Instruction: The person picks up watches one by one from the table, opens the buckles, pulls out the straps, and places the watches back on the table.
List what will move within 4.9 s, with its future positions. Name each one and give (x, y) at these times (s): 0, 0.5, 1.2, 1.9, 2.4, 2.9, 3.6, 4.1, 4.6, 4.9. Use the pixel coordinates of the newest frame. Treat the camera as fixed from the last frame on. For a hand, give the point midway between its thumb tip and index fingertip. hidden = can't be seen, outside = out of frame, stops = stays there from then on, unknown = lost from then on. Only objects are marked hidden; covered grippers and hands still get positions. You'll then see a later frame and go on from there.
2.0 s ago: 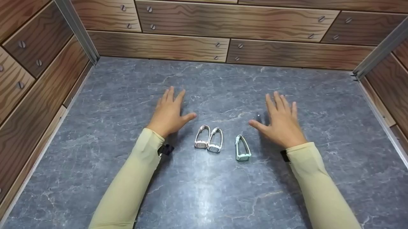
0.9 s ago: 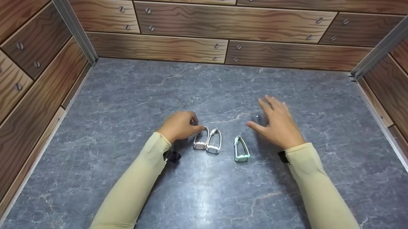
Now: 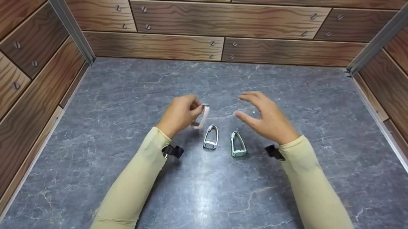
pink wristwatch: (202, 118) (233, 122) (234, 125) (229, 126) (233, 127) (235, 128) (236, 119) stops
left hand: (209, 112) (236, 121) (243, 125) (236, 128) (238, 130) (241, 129) (240, 123) (240, 128) stops
right hand: (241, 109) (239, 119) (246, 129) (242, 130) (245, 131) (248, 127) (243, 119) (242, 125) stops

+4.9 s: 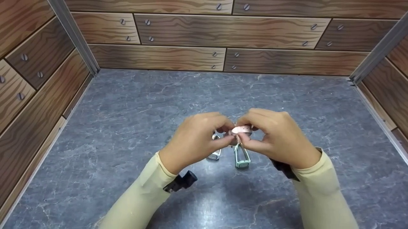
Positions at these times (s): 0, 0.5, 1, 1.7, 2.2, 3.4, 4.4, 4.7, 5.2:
pink wristwatch: (240, 132) (238, 128) (239, 125) (233, 131) (235, 131) (238, 131) (237, 134) (233, 137) (234, 134)
left hand: (240, 138) (236, 135) (237, 134) (240, 129) (241, 133) (243, 137) (244, 139) (242, 141) (243, 137)
right hand: (245, 134) (250, 128) (247, 123) (239, 130) (241, 132) (245, 134) (247, 136) (243, 138) (247, 138)

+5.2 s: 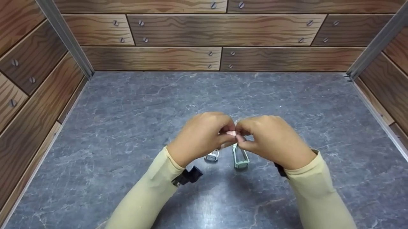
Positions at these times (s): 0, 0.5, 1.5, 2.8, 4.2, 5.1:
left hand: (241, 138) (244, 134) (242, 138) (245, 131) (241, 135) (242, 132)
right hand: (245, 139) (248, 132) (245, 137) (249, 129) (243, 131) (243, 128)

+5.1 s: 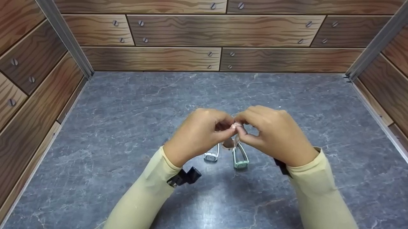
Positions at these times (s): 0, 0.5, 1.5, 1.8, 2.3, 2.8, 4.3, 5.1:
pink wristwatch: (233, 137) (232, 137) (234, 133) (233, 131) (233, 137) (234, 139) (236, 128) (233, 132)

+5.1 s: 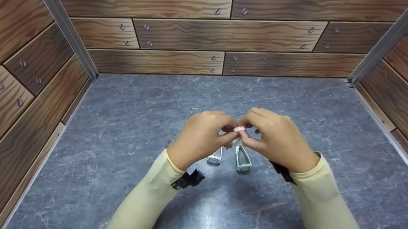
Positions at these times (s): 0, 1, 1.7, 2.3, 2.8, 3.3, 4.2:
left hand: (245, 134) (244, 128) (247, 125) stops
right hand: (246, 132) (243, 125) (247, 122) (248, 121) (249, 123) (254, 119) (250, 123)

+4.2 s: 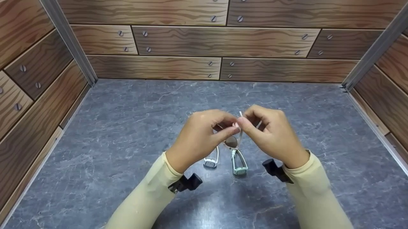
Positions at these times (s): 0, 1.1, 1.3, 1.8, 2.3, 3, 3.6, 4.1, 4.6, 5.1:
pink wristwatch: (235, 135) (238, 131) (237, 131) (237, 128) (234, 134) (233, 140) (229, 142) (230, 136) (231, 133) (230, 136)
left hand: (244, 129) (245, 129) (245, 128) (241, 126) (242, 130) (241, 136) (240, 137) (239, 138) (239, 138) (239, 131)
right hand: (245, 127) (250, 126) (249, 124) (248, 125) (244, 129) (244, 134) stops

